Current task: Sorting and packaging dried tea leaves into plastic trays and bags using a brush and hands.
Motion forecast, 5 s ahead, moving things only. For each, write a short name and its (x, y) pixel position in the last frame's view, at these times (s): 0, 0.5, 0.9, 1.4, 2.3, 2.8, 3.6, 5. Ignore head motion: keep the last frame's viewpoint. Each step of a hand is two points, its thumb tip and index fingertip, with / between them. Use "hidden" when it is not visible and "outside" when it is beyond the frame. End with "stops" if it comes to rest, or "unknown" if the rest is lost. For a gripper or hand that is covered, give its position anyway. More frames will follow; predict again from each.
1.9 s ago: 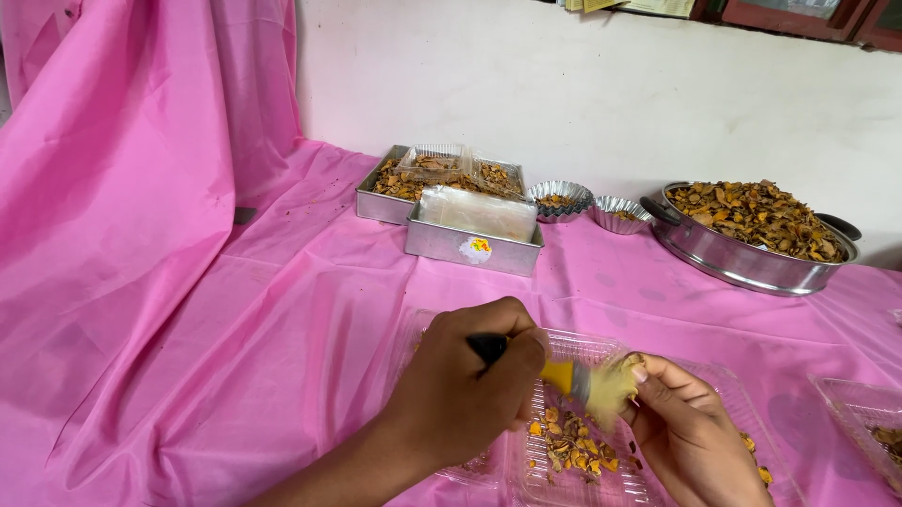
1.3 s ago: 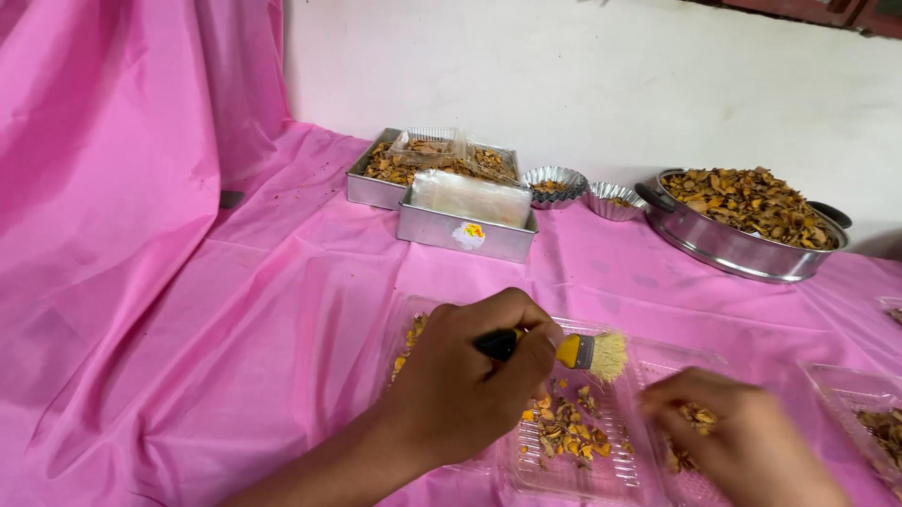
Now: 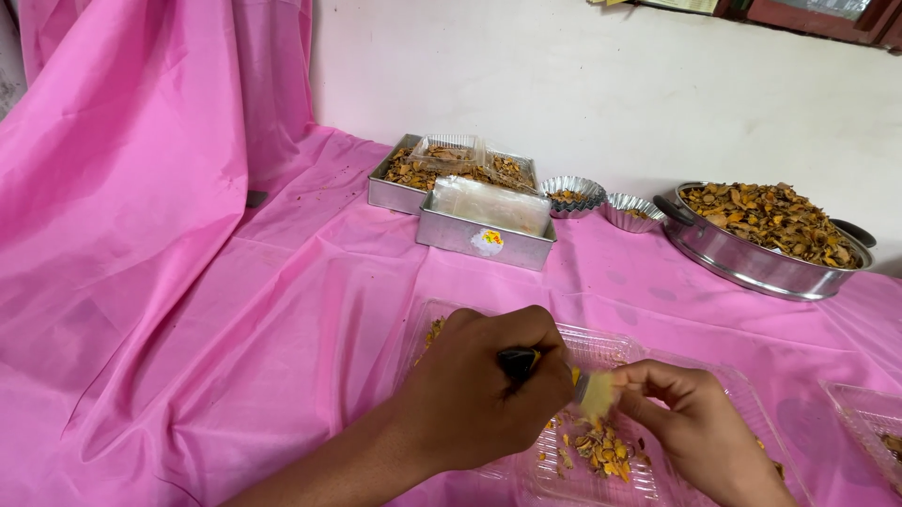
yellow-handled brush: (564, 379) (571, 373) (563, 371) (568, 382) (548, 386) (554, 391) (565, 356) (575, 397)
left hand: (551, 360)/(539, 384) (557, 355)/(541, 379) (535, 338)/(534, 369) (558, 360)/(554, 389) (564, 375)/(546, 396) (569, 384)/(559, 395) (579, 346)/(558, 367) (573, 368)/(577, 397)
right hand: (611, 393)/(597, 399) (642, 383)/(627, 364) (645, 386)/(636, 371) (739, 432)/(729, 411) (623, 467)/(583, 402) (579, 448)/(571, 433) (690, 439)/(678, 394) (587, 456)/(598, 449)

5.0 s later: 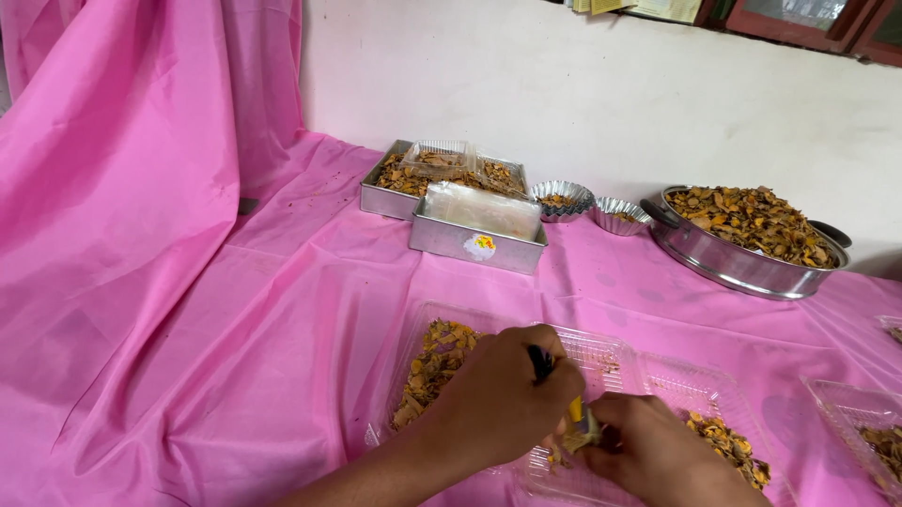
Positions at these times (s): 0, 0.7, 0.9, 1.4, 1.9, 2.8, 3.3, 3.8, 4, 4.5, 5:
yellow-handled brush: (569, 401) (607, 364) (572, 383) (567, 380) (553, 377) (565, 378) (566, 362) (566, 367) (564, 359) (544, 334) (541, 338)
left hand: (567, 373)/(572, 401) (623, 368)/(606, 375) (582, 376)/(554, 392) (570, 356)/(539, 374) (560, 368)/(536, 384) (559, 352)/(555, 380) (565, 332)/(552, 367) (566, 337)/(554, 372) (562, 332)/(549, 369) (535, 314)/(524, 342) (532, 322)/(527, 351)
right hand: (581, 458)/(592, 450) (641, 460)/(622, 425) (592, 462)/(579, 452) (612, 448)/(590, 443) (589, 460)/(577, 457) (597, 450)/(601, 446) (647, 449)/(629, 445) (610, 478)/(600, 489) (610, 465)/(616, 470) (561, 385)/(579, 395) (704, 418)/(700, 393)

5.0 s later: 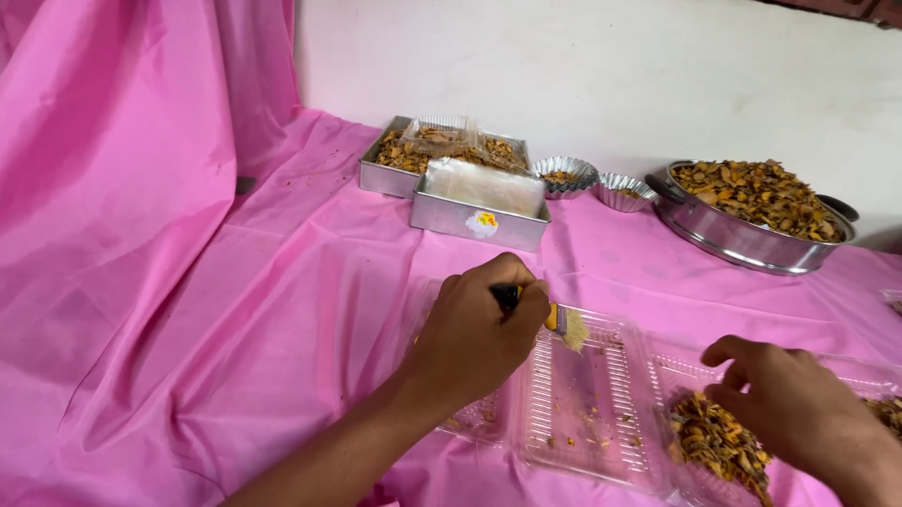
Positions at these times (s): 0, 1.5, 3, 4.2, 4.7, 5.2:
yellow-handled brush: (544, 313) (537, 283) (502, 360) (458, 346) (471, 349) (503, 375)
clear plastic clamshell tray with dried leaves: (657, 413) (657, 413) (657, 413) (654, 420) (649, 418) (628, 406)
left hand: (535, 297)/(529, 325) (550, 293)/(560, 282) (484, 443)/(510, 394) (445, 425)/(459, 390) (453, 410)/(470, 394) (478, 444)/(504, 412)
right hand: (705, 392)/(702, 367) (700, 442)/(695, 416) (775, 435)/(750, 406) (785, 435)/(763, 410) (770, 443)/(762, 401) (738, 432)/(735, 383)

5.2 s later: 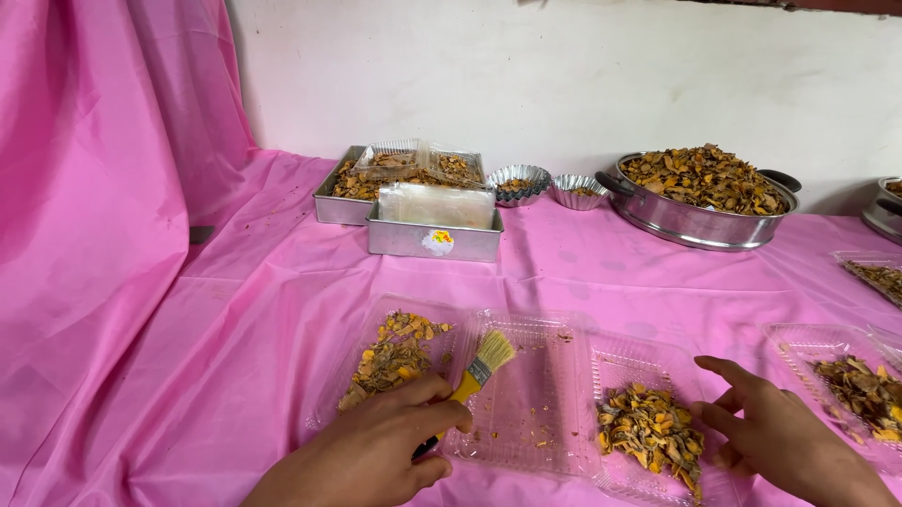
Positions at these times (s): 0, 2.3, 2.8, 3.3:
yellow-handled brush: (464, 390) hidden (503, 353) (503, 353)
left hand: (441, 464)/(465, 428) (545, 376)/(524, 384) (617, 401)/(615, 411) (648, 380)/(645, 393)

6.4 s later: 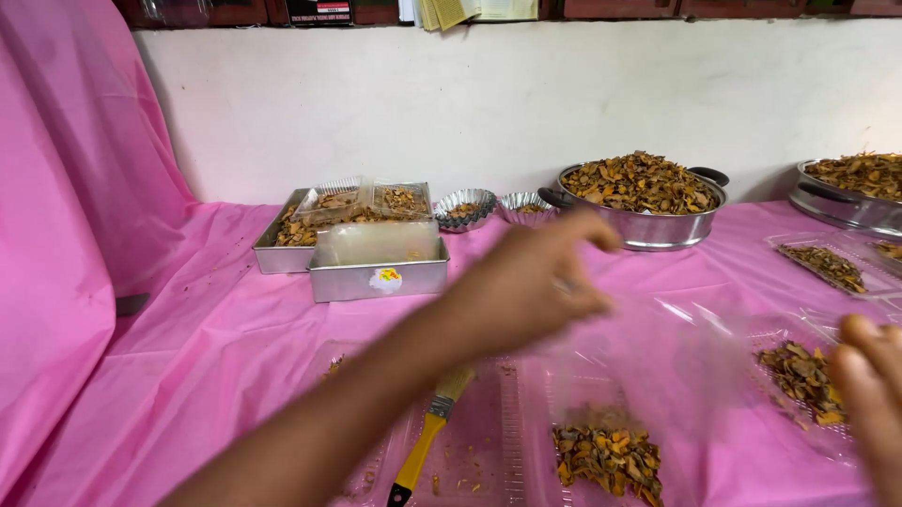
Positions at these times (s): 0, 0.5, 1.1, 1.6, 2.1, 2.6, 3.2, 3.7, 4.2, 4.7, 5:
small clear plastic bag: (662, 359) (729, 401) (732, 400) (764, 409) (731, 366) (711, 415) (712, 414) (689, 445) (699, 344) (686, 353) (679, 364)
left hand: (608, 316)/(619, 261) (763, 379)/(714, 305) (728, 398)/(694, 425) (766, 408)/(699, 436) (729, 427)/(681, 429) (703, 440)/(656, 444) (675, 440)/(637, 435) (687, 468)/(677, 476) (644, 383)/(653, 309) (656, 367)/(646, 353) (667, 385)/(570, 387)
right hand: (835, 364)/(840, 379) (676, 487)/(790, 315) (651, 479)/(795, 302) (700, 459)/(787, 334) (775, 426)/(753, 401) (727, 431)/(720, 483) outside/(750, 326) (646, 498)/(677, 353) (774, 373)/(783, 344) (760, 363)/(775, 334) (750, 363)/(741, 352)

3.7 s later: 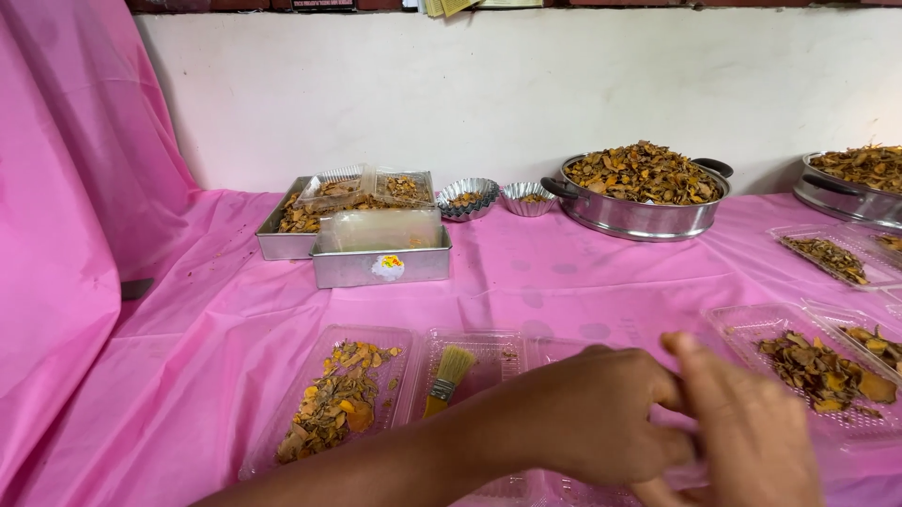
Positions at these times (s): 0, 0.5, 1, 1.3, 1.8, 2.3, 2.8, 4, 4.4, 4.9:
small clear plastic bag: (684, 422) (696, 326) (683, 334) (676, 345) (645, 361) (702, 416) (725, 427) (659, 398) (651, 398) (686, 395)
left hand: (680, 440)/(671, 450) (641, 357)/(651, 289) (653, 344)/(644, 332) (663, 360)/(568, 362) (593, 374)/(561, 397) (699, 423)/(641, 421) (599, 472)/(636, 438) (647, 376)/(632, 363) (620, 376)/(642, 368) (617, 424)/(606, 375)
right hand: (641, 476)/(674, 336) (769, 357)/(779, 329) (755, 346)/(771, 318) (746, 347)/(737, 337) (707, 421)/(780, 298) (640, 472)/(686, 325) (707, 475)/(693, 383) (631, 439)/(647, 346) (621, 431)/(646, 347) (664, 434)/(677, 351)

